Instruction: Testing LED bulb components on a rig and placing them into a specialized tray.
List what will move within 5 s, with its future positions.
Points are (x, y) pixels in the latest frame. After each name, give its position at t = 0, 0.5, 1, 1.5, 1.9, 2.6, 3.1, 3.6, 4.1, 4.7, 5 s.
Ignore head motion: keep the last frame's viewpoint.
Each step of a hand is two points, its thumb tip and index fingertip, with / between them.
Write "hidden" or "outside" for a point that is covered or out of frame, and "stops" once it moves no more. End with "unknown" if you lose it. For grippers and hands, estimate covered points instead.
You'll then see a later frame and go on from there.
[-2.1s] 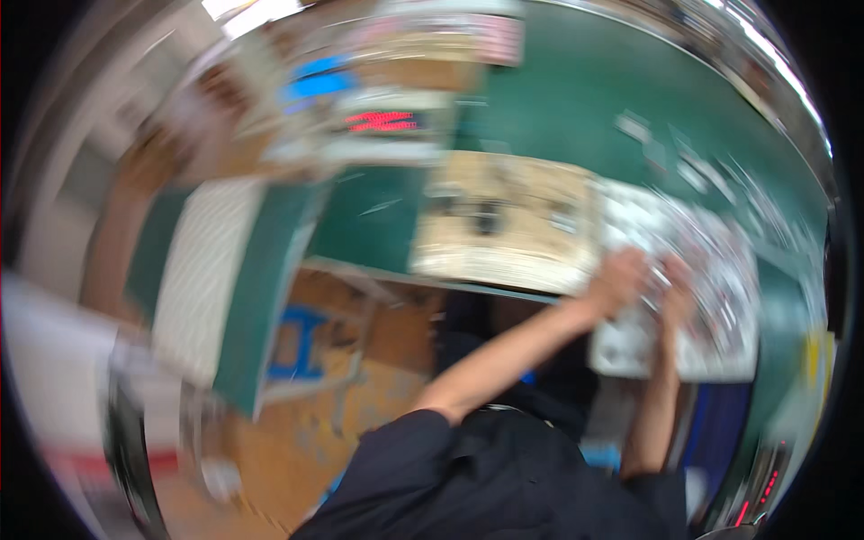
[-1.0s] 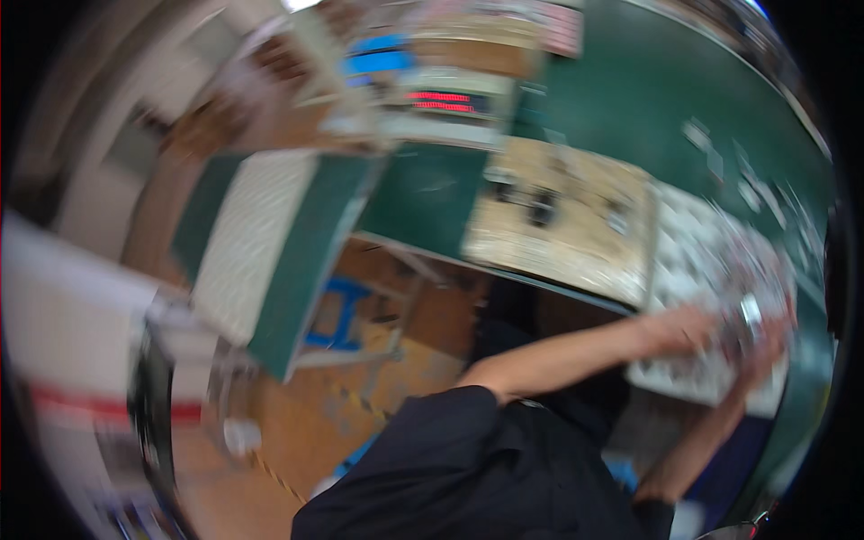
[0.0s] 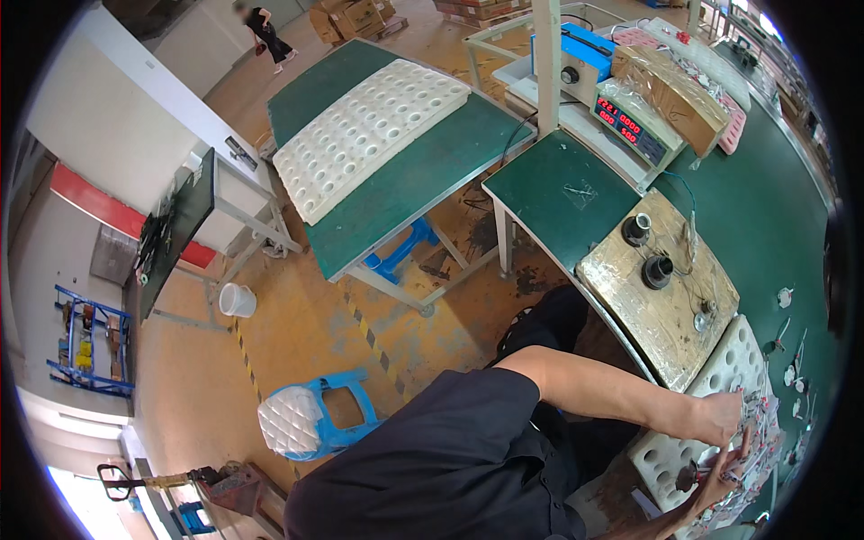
bunch of wired LED modules: (707, 475) (703, 461) (698, 444) (713, 457) (711, 449) hidden hidden (542, 361) (534, 354) (530, 351) (520, 354)
round LED module with white lead and red grommet: hidden hidden hidden hidden hidden hidden hidden (529, 332) (517, 333) (511, 333) (504, 334)
left hand: (712, 436)/(711, 434) (703, 453)/(704, 454) (725, 427)/(740, 410) (731, 400)/(744, 388) (685, 381)/(684, 375) (575, 360)/(585, 352) (555, 343)/(561, 346) (521, 303)/(530, 300) (511, 306)/(514, 302) (504, 307)/(510, 305) (495, 306)/(502, 304)
right hand: (731, 449)/(741, 439) (709, 433)/(710, 431) (709, 420)/(712, 427) (734, 433)/(742, 420) (744, 410)/(752, 394) (734, 365)/(735, 349) (744, 353)/(733, 334) (582, 307)/(560, 302) (549, 301)/(542, 271) (537, 297)/(528, 268) (523, 296)/(509, 271)

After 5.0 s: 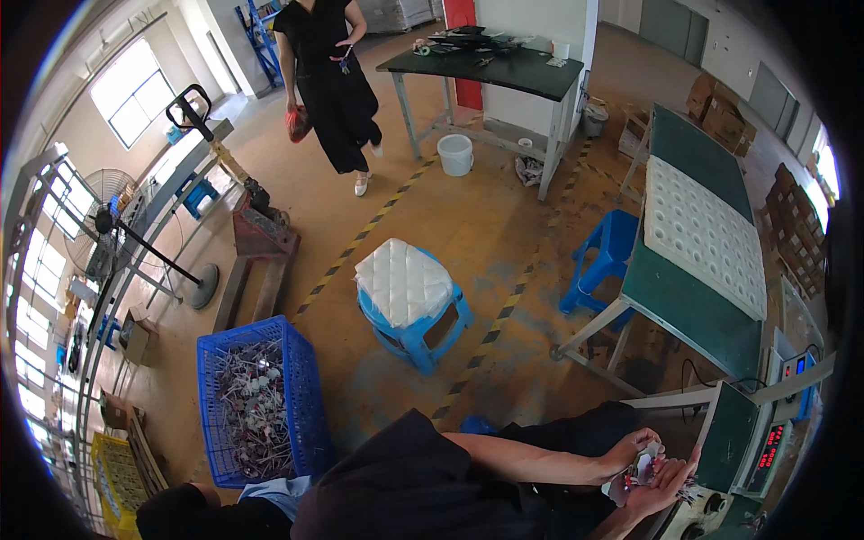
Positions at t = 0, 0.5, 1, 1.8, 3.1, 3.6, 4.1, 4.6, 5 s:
bunch of wired LED modules: (645, 485) (649, 476) (649, 455) (644, 484) outside outside outside outside outside
round LED module with white lead and red grommet: (645, 462) (645, 453) (641, 460) (635, 473) hidden outside outside outside outside
left hand: (656, 440)/(658, 444) (652, 426)/(655, 432) (637, 397)/(641, 400) (673, 432)/(681, 426) outside outside outside outside outside
right hand: (693, 464)/(699, 442) (692, 450)/(697, 427) (678, 425)/(685, 409) (666, 444)/(660, 443) unknown

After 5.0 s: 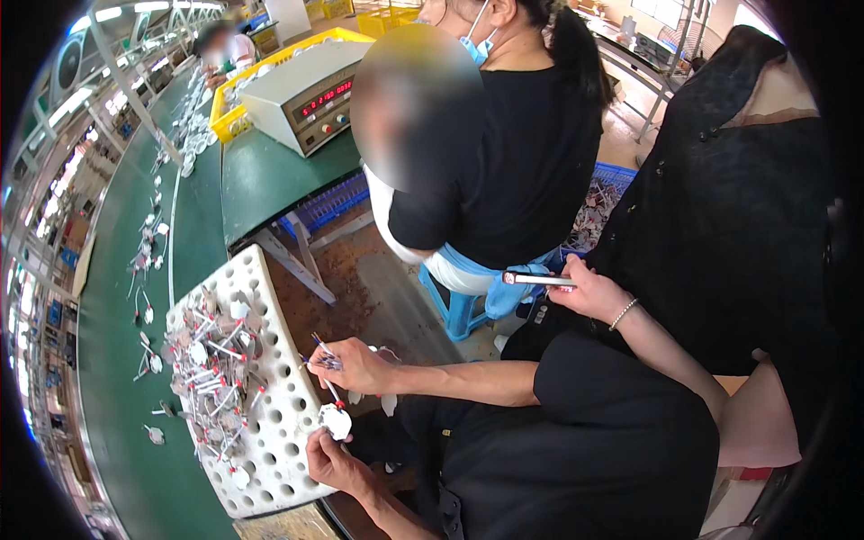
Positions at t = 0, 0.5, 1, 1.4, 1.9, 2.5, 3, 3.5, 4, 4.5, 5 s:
bunch of wired LED modules: (359, 374) (359, 374) (348, 389) (337, 411) (349, 387) (322, 390) (383, 384) (393, 386) (378, 396) (370, 411) (345, 434)
round LED module with white lead and red grommet: (336, 421) (330, 427) (325, 440) (328, 462) (353, 452) (329, 429) hidden hidden hidden hidden (354, 474)
left hand: (319, 435)/(324, 428) (337, 443)/(320, 431) (332, 452)/(320, 438) (329, 474)/(318, 472) (366, 478)/(364, 471) (329, 451)/(330, 444) (335, 399)/(339, 387) (379, 436)/(386, 421) (379, 448)/(348, 433) (350, 467)/(336, 452) (354, 492)/(347, 492)
right hand: (313, 369)/(318, 371) (311, 364)/(308, 367) (298, 377)/(293, 373) (286, 404)/(290, 404) (296, 379)/(301, 378) (276, 401)/(283, 397) (329, 396)/(334, 390) (342, 384)/(346, 381) (328, 384)/(332, 382) (314, 395)/(321, 397) (299, 438)/(299, 434)

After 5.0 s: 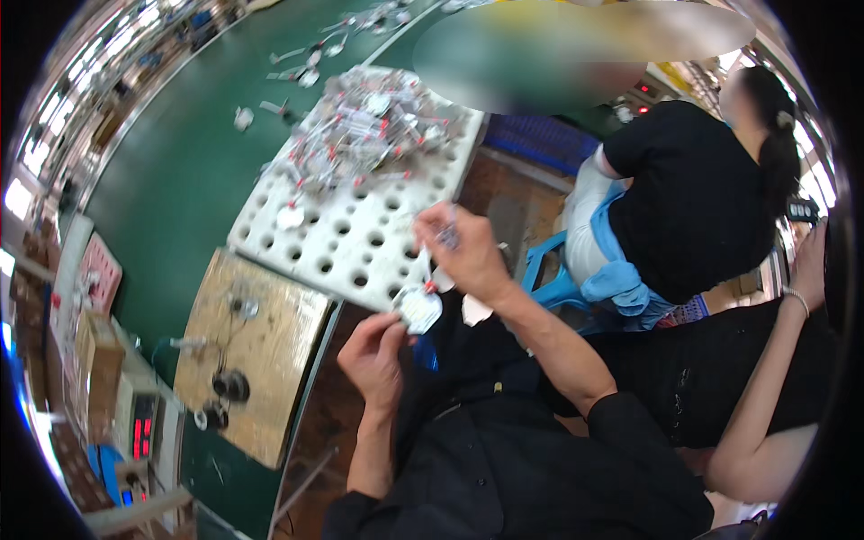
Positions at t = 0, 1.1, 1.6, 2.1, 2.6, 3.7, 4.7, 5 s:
bunch of wired LED modules: (462, 267) (475, 243) (474, 241) (446, 232) (399, 250) (295, 235) stops
round LED module with white lead and red grommet: (420, 309) (373, 256) (374, 274) (375, 293) (376, 313) (301, 310) (313, 282) (310, 282)
left hand: (390, 326)/(386, 320) (388, 285)/(381, 266) (382, 289)/(386, 270) (366, 292)/(358, 274) (356, 343)/(344, 337) (291, 340)/(283, 340) stops
right hand: (418, 231)/(417, 229) (441, 204)/(438, 202) (438, 204)/(436, 206) (402, 217)/(414, 216) (350, 261)/(347, 254) (264, 284)/(266, 278) (283, 274)/(285, 252) (271, 282)/(277, 260)

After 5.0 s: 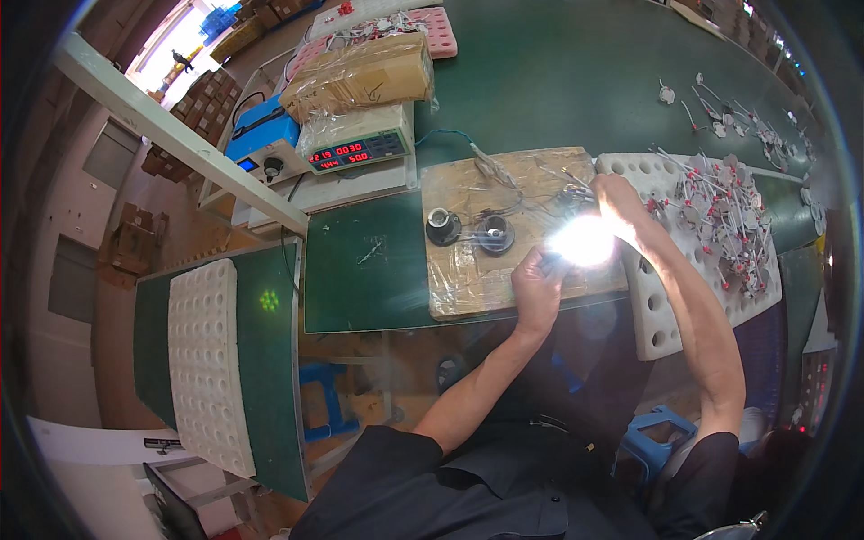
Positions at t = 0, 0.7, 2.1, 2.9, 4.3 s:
bunch of wired LED modules: (630, 207) (627, 206) (697, 282) (696, 281) (709, 312)
round LED module with white lead and red grommet: (585, 240) (581, 240) (626, 118) stops
round LED module with white lead and red grommet: hidden hidden hidden (664, 276) (661, 298)
left hand: (568, 258)/(566, 251) (562, 258)/(561, 252) (686, 280)/(688, 267) (660, 275)/(671, 272) (658, 293)/(652, 292)
right hand: (578, 209)/(597, 204) (580, 204)/(598, 202) (727, 223)/(706, 218) (718, 235)/(705, 236) (718, 256)/(711, 259)

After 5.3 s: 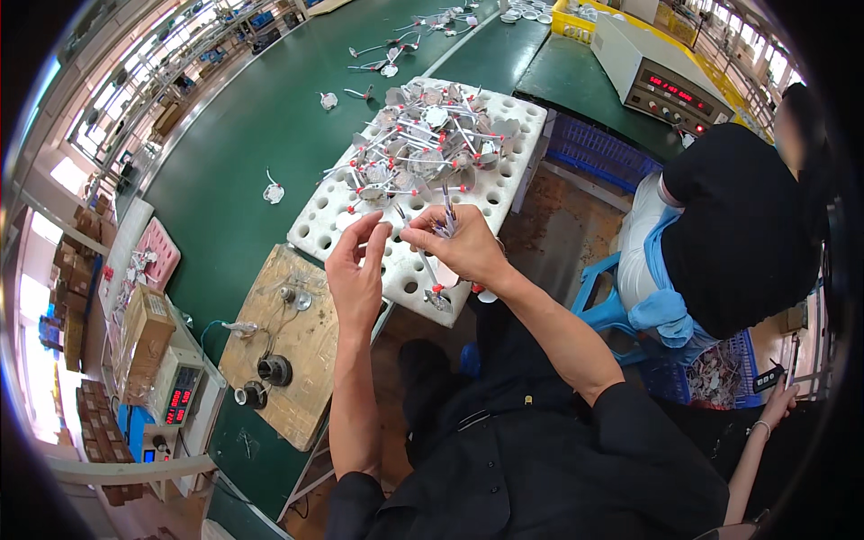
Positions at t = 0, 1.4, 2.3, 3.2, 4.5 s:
bunch of wired LED modules: (462, 252) (476, 231) (352, 259) (340, 250) (338, 242)
round LED module with white lead and red grommet: (437, 298) (424, 281) (340, 329) (324, 316) (336, 303)
left hand: (382, 229)/(381, 216) (413, 298)/(405, 283) (335, 348)/(324, 343) (326, 341)/(319, 337) (312, 341)/(316, 338)
right hand: (407, 236)/(411, 237) (435, 195)/(438, 198) (321, 290)/(329, 278) (316, 273)/(323, 274) (322, 273)/(328, 263)

